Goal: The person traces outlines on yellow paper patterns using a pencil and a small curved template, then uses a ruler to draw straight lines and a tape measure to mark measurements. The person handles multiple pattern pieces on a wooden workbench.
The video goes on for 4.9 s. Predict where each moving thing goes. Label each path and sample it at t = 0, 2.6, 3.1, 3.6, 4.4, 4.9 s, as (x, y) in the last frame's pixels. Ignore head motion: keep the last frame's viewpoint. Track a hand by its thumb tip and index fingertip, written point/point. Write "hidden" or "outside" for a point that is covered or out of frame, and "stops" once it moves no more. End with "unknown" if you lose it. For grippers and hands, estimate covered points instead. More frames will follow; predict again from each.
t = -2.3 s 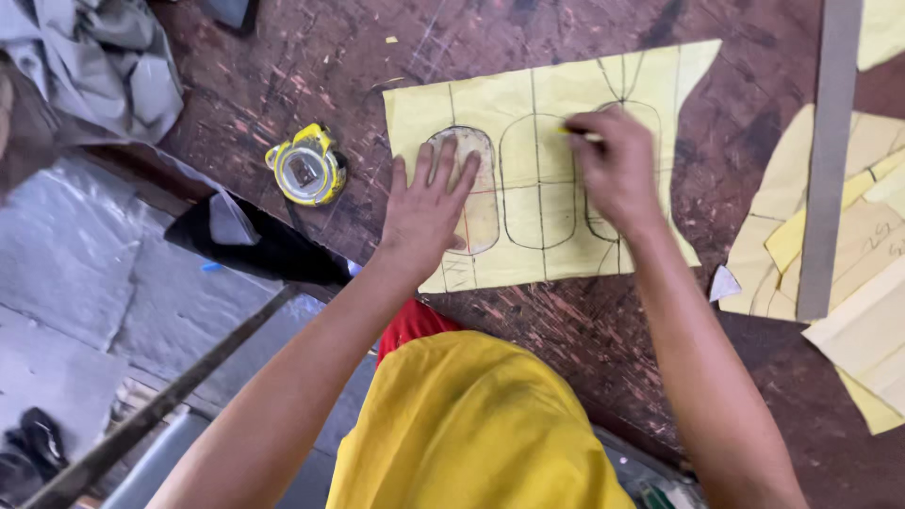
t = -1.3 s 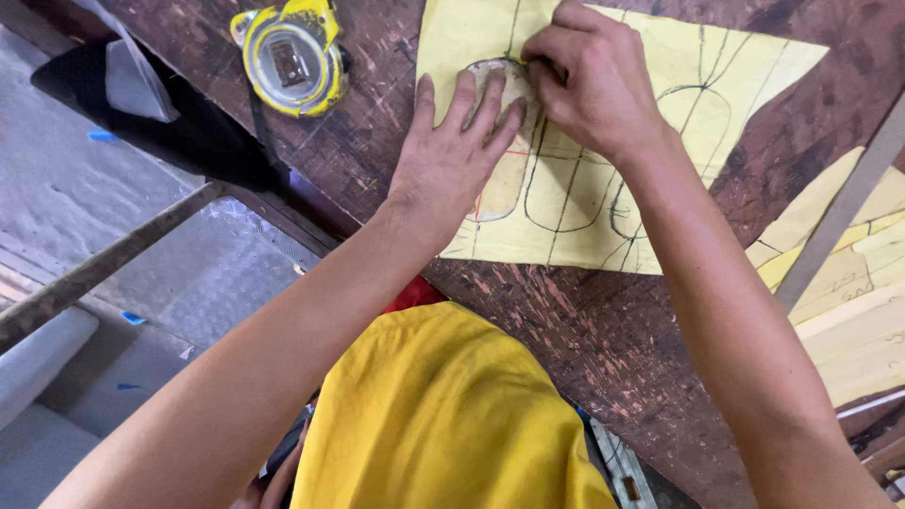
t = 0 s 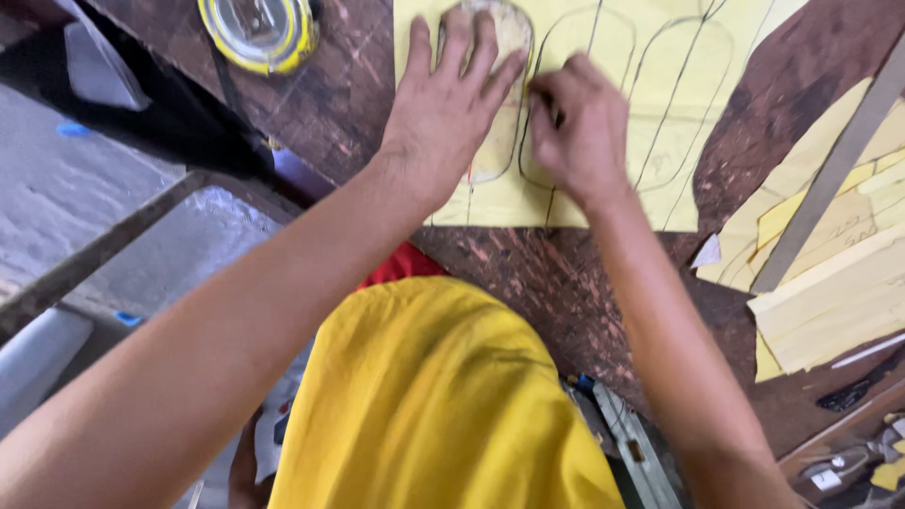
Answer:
small yellow crayon: (529, 88) (524, 182) (513, 185) (509, 192) (509, 188) (553, 183)
beige oval template: (484, 91) hidden (525, 135) stops
right hand: (541, 95)/(533, 92) (523, 191)/(529, 188) (514, 197)/(520, 190) (511, 198)/(519, 197) (510, 196)/(514, 193) (549, 194)/(566, 174)

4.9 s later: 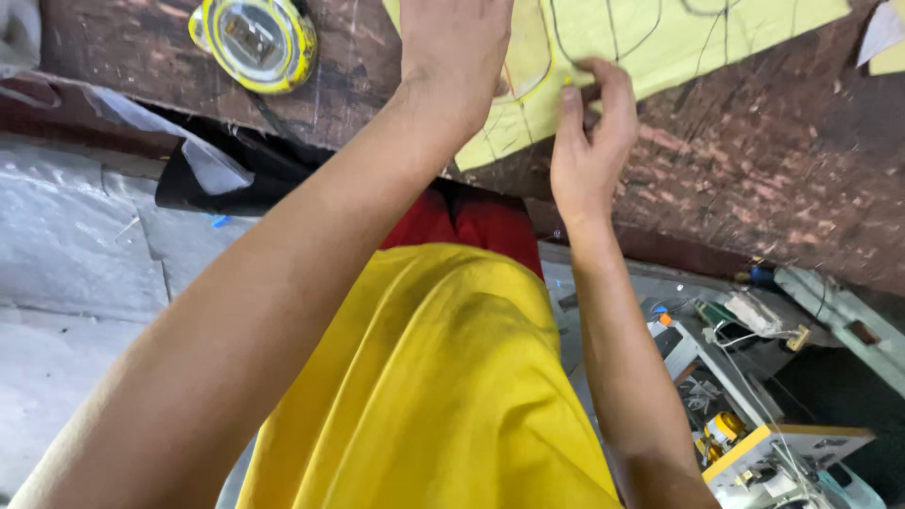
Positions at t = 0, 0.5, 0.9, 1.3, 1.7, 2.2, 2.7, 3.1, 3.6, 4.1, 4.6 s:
small yellow crayon: (568, 81) (566, 76) (573, 68) (576, 83) (578, 103) (570, 109) (567, 113) (568, 111) (565, 102) (556, 80) (548, 86)
beige oval template: (520, 40) (530, 29) (509, 25) (519, 14) (546, 30) (554, 44) (574, 48) (582, 56) (584, 58) (585, 59) (542, 58)
left hand: (493, 87)/(489, 0) (504, 92)/outside (496, 30)/(538, 23) (499, 32)/(531, 75) (535, 38)/(561, 94) (533, 48)/(565, 88) (544, 57)/(581, 89) (553, 63)/(589, 92) (552, 57)/(591, 93) (550, 48)/(587, 96) (539, 46)/(567, 88)
right hand: (569, 95)/(579, 63) (533, 99)/(548, 71) (536, 94)/(554, 67) (577, 95)/(583, 82) (582, 113)/(590, 106) (569, 116)/(580, 108) (561, 122)/(573, 115) (563, 122)/(575, 115) (559, 112)/(572, 102) (551, 94)/(564, 83) (547, 101)/(559, 93)

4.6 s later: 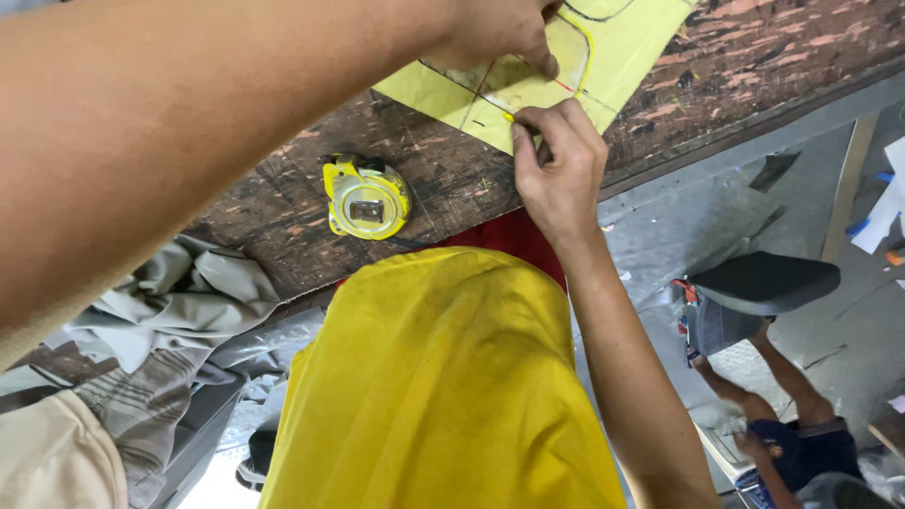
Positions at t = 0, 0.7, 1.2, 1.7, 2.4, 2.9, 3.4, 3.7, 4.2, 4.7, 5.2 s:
small yellow crayon: (509, 117) (480, 113) (580, 82) (570, 13) (550, 44) outside outside outside (364, 5) (373, 28) (353, 23)
beige oval template: (516, 68) (535, 69) (511, 65) (478, 21) (463, 59) (464, 30) (458, 31) (454, 29) (458, 19) (462, 13) (450, 10)
left hand: (505, 62)/(559, 70) (509, 88)/(552, 94) (503, 68)/(536, 75) (505, 47)/(517, 34) (515, 57)/(457, 13) (501, 3)/outside outside outside outside outside outside
right hand: (519, 127)/(521, 116) (490, 122)/(489, 107) (584, 92)/(591, 84) (540, 72)/(550, 16) (543, 102)/(532, 64) outside outside outside outside (369, 7)/(365, 18) (344, 8)/(341, 17)

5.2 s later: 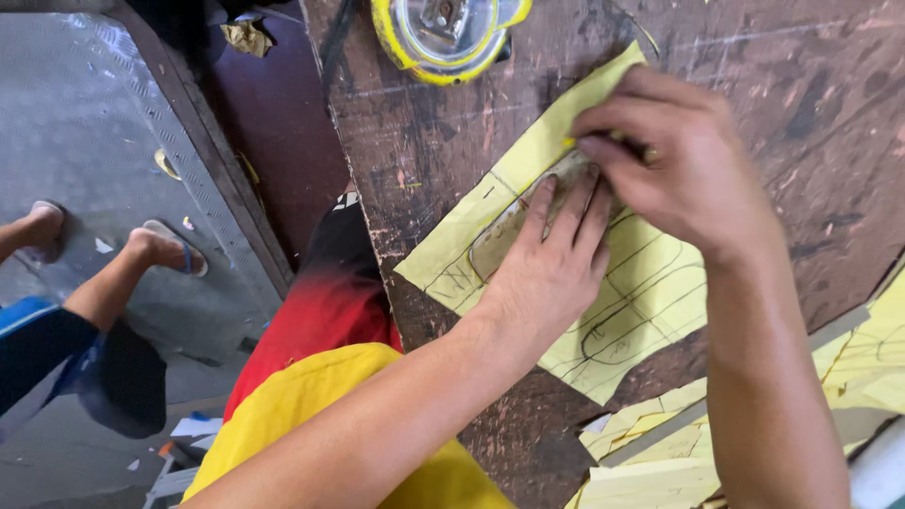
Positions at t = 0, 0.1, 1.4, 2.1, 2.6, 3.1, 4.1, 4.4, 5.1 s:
small yellow crayon: (570, 143) (579, 138) (580, 144) (592, 136) (625, 142) (631, 151) hidden hidden hidden
beige oval template: (532, 218) (542, 215) (535, 216) (545, 209) (549, 203) (545, 202) (602, 162) (566, 190) (562, 217)
left hand: (572, 278)/(587, 228) (576, 273)/(587, 223) (564, 283)/(581, 233) (564, 276)/(593, 216) (565, 274)/(594, 211) (560, 268)/(587, 209) (632, 212)/(650, 170) (571, 236)/(588, 216) (484, 242)/(583, 180)
right hand: (588, 140)/(582, 131) (596, 140)/(592, 125) (599, 146)/(599, 136) (615, 134)/(609, 123) (646, 148)/(646, 134) (651, 157)/(652, 145) (643, 187)/(672, 147) (594, 235)/(624, 175) (579, 221)/(634, 170)

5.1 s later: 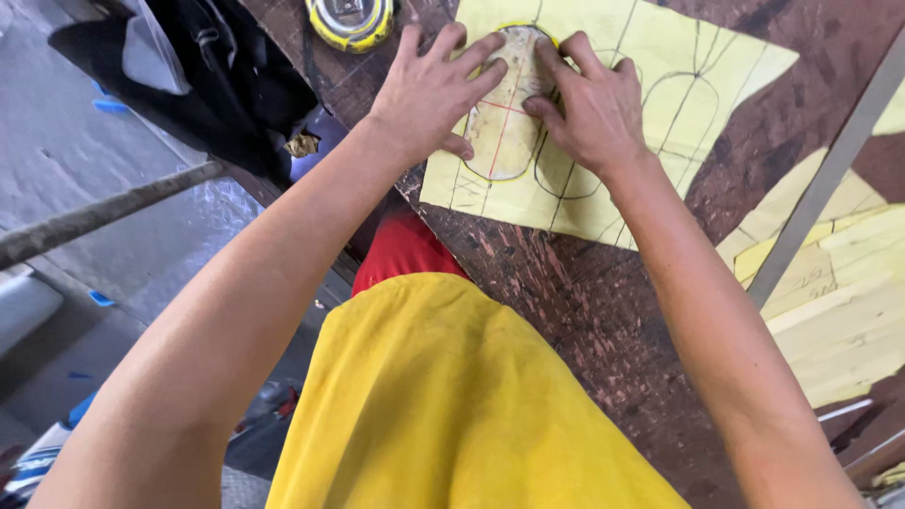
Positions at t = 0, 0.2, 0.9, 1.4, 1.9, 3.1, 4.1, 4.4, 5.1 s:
small yellow crayon: hidden hidden (532, 162) hidden hidden hidden (594, 234) (592, 229) (595, 217)
beige oval template: (509, 103) (510, 106) (507, 87) (515, 90) (524, 102) outside hidden hidden hidden
small white triangular template: (654, 293) (654, 293) (654, 293) (654, 293) (654, 293) (654, 293) (618, 253) (619, 242) (616, 225)
left hand: (460, 152)/(500, 58) (460, 157)/(504, 62) (459, 145)/(511, 54) (466, 140)/(515, 44) (474, 140)/(523, 48) outside (562, 229)/(572, 207) (569, 234)/(575, 205) (565, 221)/(580, 200)
right hand: (529, 104)/(548, 38) (562, 90)/(568, 61) (528, 171)/(526, 158) (515, 147)/(538, 110) (540, 155)/(560, 130) (684, 318)/(697, 317) (586, 230)/(592, 224) (585, 224)/(590, 225) (574, 233)/(589, 216)

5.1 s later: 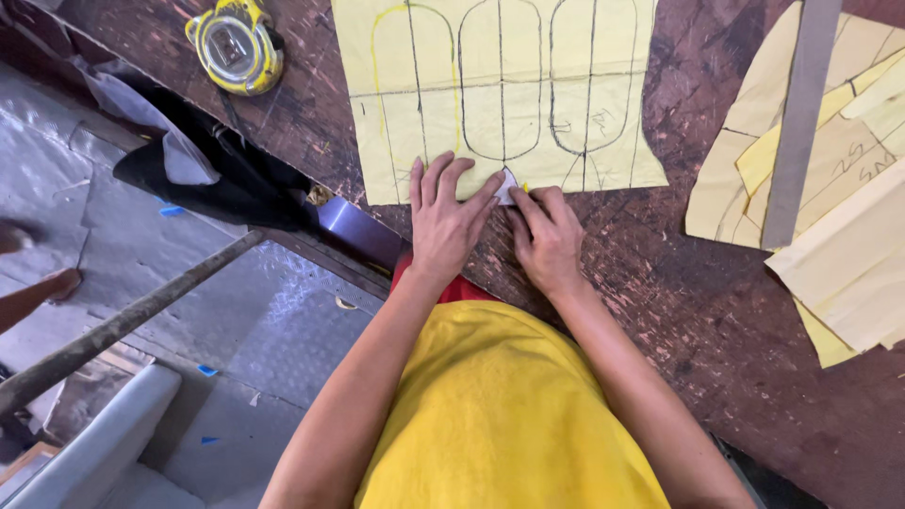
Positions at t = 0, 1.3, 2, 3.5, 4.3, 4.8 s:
small yellow crayon: (526, 187) (528, 181) (529, 182) (525, 181) (510, 167) (500, 160)
left hand: (496, 200)/(501, 173) (494, 201)/(503, 174) (484, 203)/(501, 174) (483, 204)/(498, 176) (479, 216)/(500, 179) (478, 215)/(499, 181)
right hand: (511, 210)/(516, 187) (514, 204)/(516, 184) (514, 201)/(515, 182) (511, 204)/(511, 187) (520, 171)/(516, 153) (509, 164)/(506, 154)

